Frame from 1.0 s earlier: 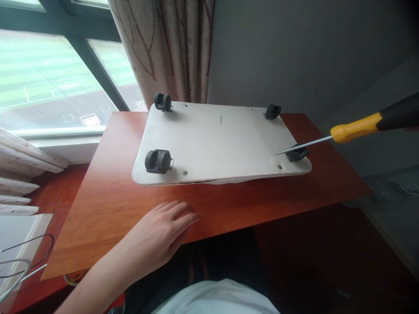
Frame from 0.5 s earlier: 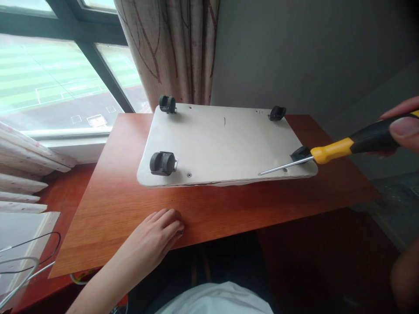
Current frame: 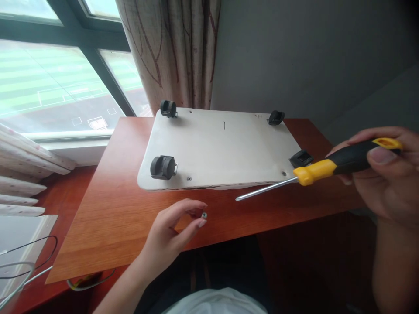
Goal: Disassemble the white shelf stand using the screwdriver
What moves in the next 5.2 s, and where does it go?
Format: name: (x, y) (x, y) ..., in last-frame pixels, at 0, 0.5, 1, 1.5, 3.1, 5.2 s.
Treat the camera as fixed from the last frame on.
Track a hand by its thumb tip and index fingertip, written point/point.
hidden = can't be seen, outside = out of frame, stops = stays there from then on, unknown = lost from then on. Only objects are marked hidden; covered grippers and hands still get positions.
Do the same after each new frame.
yellow and black screwdriver: (324, 168) (292, 183) (298, 189) (315, 175) hidden (369, 111)
small metal screw: (204, 215) (214, 215) (219, 217) (229, 214) (225, 187) (260, 153)
left hand: (200, 221)/(204, 210) (214, 220)/(219, 215) (218, 223)/(225, 217) (225, 218)/(236, 212) (219, 191)/(226, 180) (258, 156)/(262, 154)
right hand: (360, 155)/(350, 144) (326, 168)/(317, 157) (334, 180)/(329, 162) (357, 160)/(349, 137) unknown

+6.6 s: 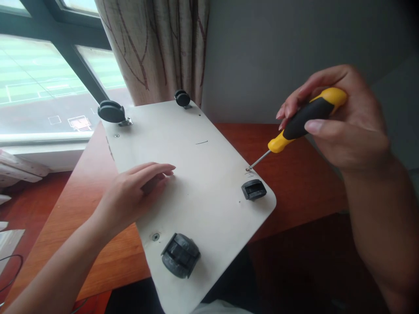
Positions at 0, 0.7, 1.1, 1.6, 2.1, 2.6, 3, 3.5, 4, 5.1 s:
yellow and black screwdriver: (295, 129) (293, 129) (294, 134) (284, 142) (288, 136) (290, 133) (287, 136) (287, 136) (286, 137) (289, 134)
right hand: (307, 127)/(307, 95) (290, 113)/(303, 98) (290, 130)/(299, 103) (285, 132)/(295, 102) (288, 127)/(289, 101) (296, 123)/(288, 99) (292, 133)/(285, 107) unknown

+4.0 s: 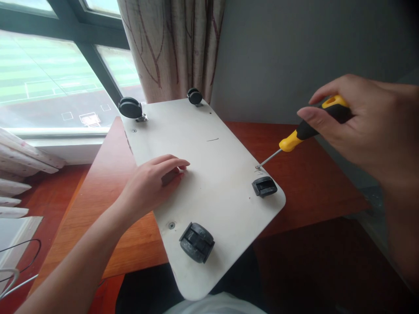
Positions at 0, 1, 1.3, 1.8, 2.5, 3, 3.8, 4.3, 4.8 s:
yellow and black screwdriver: (301, 134) (304, 132) (301, 134) (302, 139) (301, 137) (301, 141) (241, 155) (187, 167) (307, 154)
white shelf stand with casters: (200, 176) (200, 176) (200, 176) (200, 177) (200, 176) (200, 177) (200, 176) (198, 200) (198, 200)
left hand: (182, 173)/(189, 168) (182, 173)/(189, 169) (183, 174)/(189, 169) (182, 173)/(188, 169) (182, 173)/(188, 169) (182, 173)/(188, 169) (182, 174)/(189, 167) (173, 181)/(179, 148) (155, 180)/(147, 192)
right hand: (303, 116)/(312, 96) (312, 124)/(314, 101) (309, 119)/(306, 106) (316, 130)/(302, 117) (306, 127)/(311, 111) (307, 129)/(311, 109) unknown

